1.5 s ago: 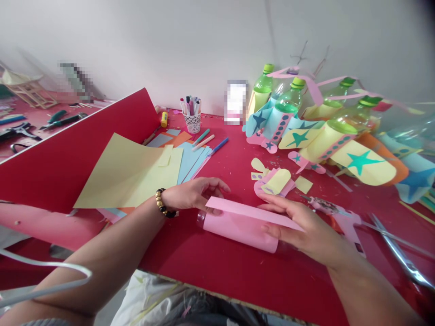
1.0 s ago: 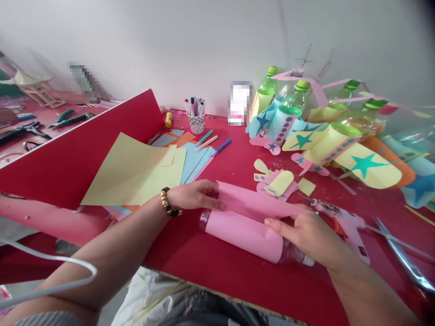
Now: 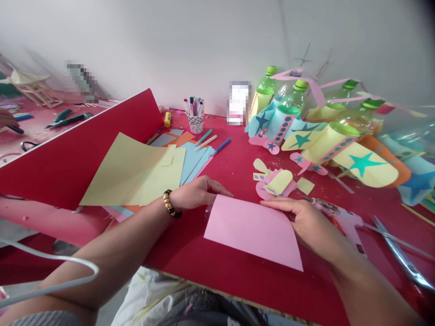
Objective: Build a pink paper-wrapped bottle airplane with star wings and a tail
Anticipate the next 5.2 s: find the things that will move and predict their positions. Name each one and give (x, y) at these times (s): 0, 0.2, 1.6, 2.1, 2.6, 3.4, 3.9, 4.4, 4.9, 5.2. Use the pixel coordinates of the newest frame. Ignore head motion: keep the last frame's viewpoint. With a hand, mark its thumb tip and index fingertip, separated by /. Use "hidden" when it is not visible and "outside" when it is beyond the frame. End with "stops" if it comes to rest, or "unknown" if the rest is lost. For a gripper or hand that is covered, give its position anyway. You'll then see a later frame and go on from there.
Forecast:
clear plastic bottle with white cap: (253, 225) (252, 225) (251, 219) (251, 220) (252, 219) (252, 213) (254, 208) (251, 205) (253, 202) (253, 202)
pink paper sheet: (251, 229) (252, 218) (249, 208) (251, 213) (250, 212) (252, 209) (250, 204) (249, 202) stops
left hand: (229, 203)/(236, 200) (229, 201)/(236, 199) (234, 200)/(206, 202) (233, 200)/(230, 200) (233, 202)/(230, 199) (216, 216)/(232, 193) (221, 204)/(234, 186) (221, 195)/(236, 185) (221, 204)/(235, 188) (223, 203)/(234, 184)
right hand: (269, 218)/(258, 202) (267, 217)/(257, 205) (265, 209)/(260, 202) (269, 209)/(262, 205) (267, 214)/(261, 206) (269, 209)/(260, 196) (269, 216)/(262, 192) (271, 210)/(261, 192) (273, 204)/(264, 192) (272, 203)/(265, 193)

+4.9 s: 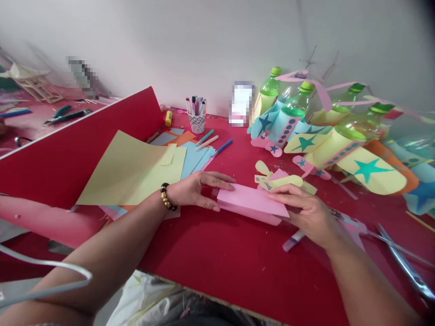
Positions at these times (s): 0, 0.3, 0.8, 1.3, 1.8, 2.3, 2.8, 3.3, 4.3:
clear plastic bottle with white cap: (254, 206) (254, 206) (240, 229) (232, 238) (240, 260) (243, 246) (249, 256) (235, 248) (232, 249)
pink paper sheet: (251, 203) (250, 205) (235, 220) (226, 227) (239, 244) (243, 235) (257, 237) (240, 238) (237, 242)
pink hot glue gun: (349, 226) (349, 226) (349, 226) (349, 226) (349, 226) (349, 226) (349, 226) (349, 226) (358, 228)
left hand: (222, 208)/(237, 191) (223, 207)/(235, 187) (220, 195)/(223, 196) (220, 194)/(212, 196) (248, 204)/(241, 207) (261, 197)/(253, 185) (268, 227)/(259, 199) (261, 233)/(264, 204) (260, 233)/(264, 204)
right hand: (275, 209)/(266, 196) (274, 208)/(267, 197) (254, 249)/(250, 208) (241, 259)/(245, 208) (249, 295)/(252, 248) (250, 287)/(247, 249) (245, 285)/(248, 250) (349, 324)/(341, 291) (375, 246)/(349, 234)

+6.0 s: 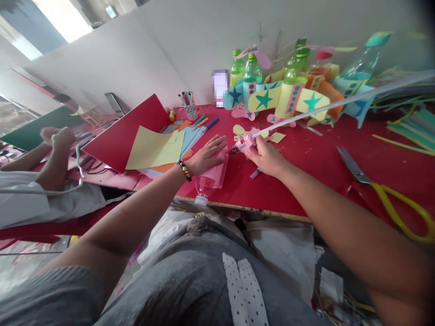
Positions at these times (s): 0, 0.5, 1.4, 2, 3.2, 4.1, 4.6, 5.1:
pink hot glue gun: (248, 143) (246, 145) (245, 145) (243, 148) (241, 160) (238, 167) (242, 158) (245, 149)
right hand: (245, 150)/(245, 140) (244, 151)/(244, 142) (244, 153)/(244, 143) (243, 155)/(242, 144) (241, 166)/(237, 155) (239, 172)/(233, 161) unknown

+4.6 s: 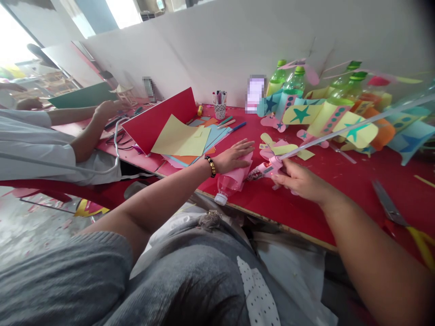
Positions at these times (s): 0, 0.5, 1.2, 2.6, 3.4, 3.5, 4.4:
pink hot glue gun: (270, 166) (274, 159) (274, 157) (275, 156) (275, 155) (274, 155) (272, 159)

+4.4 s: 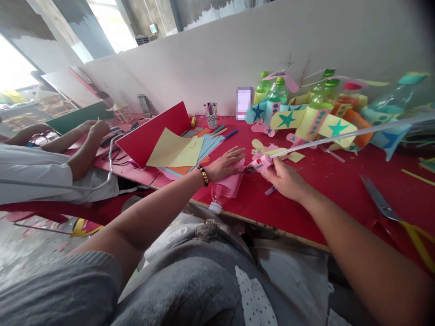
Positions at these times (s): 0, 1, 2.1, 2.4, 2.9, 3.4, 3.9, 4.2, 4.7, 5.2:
pink hot glue gun: (262, 164) (262, 166) (259, 171) (260, 171) (261, 168) (258, 175) (258, 176) (256, 180) (256, 177) (267, 166)
right hand: (262, 170)/(262, 160) (264, 173)/(262, 159) (261, 178)/(256, 163) (262, 178)/(257, 163) (263, 175)/(261, 161) (259, 182)/(255, 167) (259, 183)/(254, 168) (258, 185)/(252, 169) (259, 184)/(254, 167) (269, 173)/(262, 163)

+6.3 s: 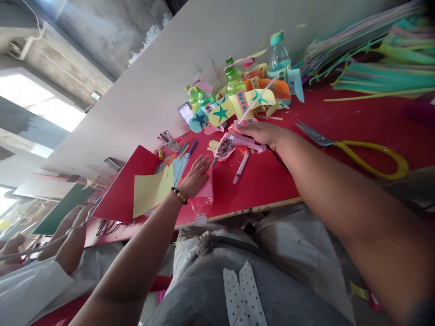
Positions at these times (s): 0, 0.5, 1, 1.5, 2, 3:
clear plastic bottle with white cap: (203, 193) (206, 193) (210, 194) (210, 194) (209, 194) (189, 195)
pink paper sheet: (204, 187) (207, 188) (211, 190) (211, 190) (210, 190) (188, 188)
left hand: (208, 174)/(212, 161) (214, 174)/(220, 163) (222, 174)/(224, 165) (222, 174)/(225, 165) (220, 175)/(224, 164) (180, 184)/(180, 169)

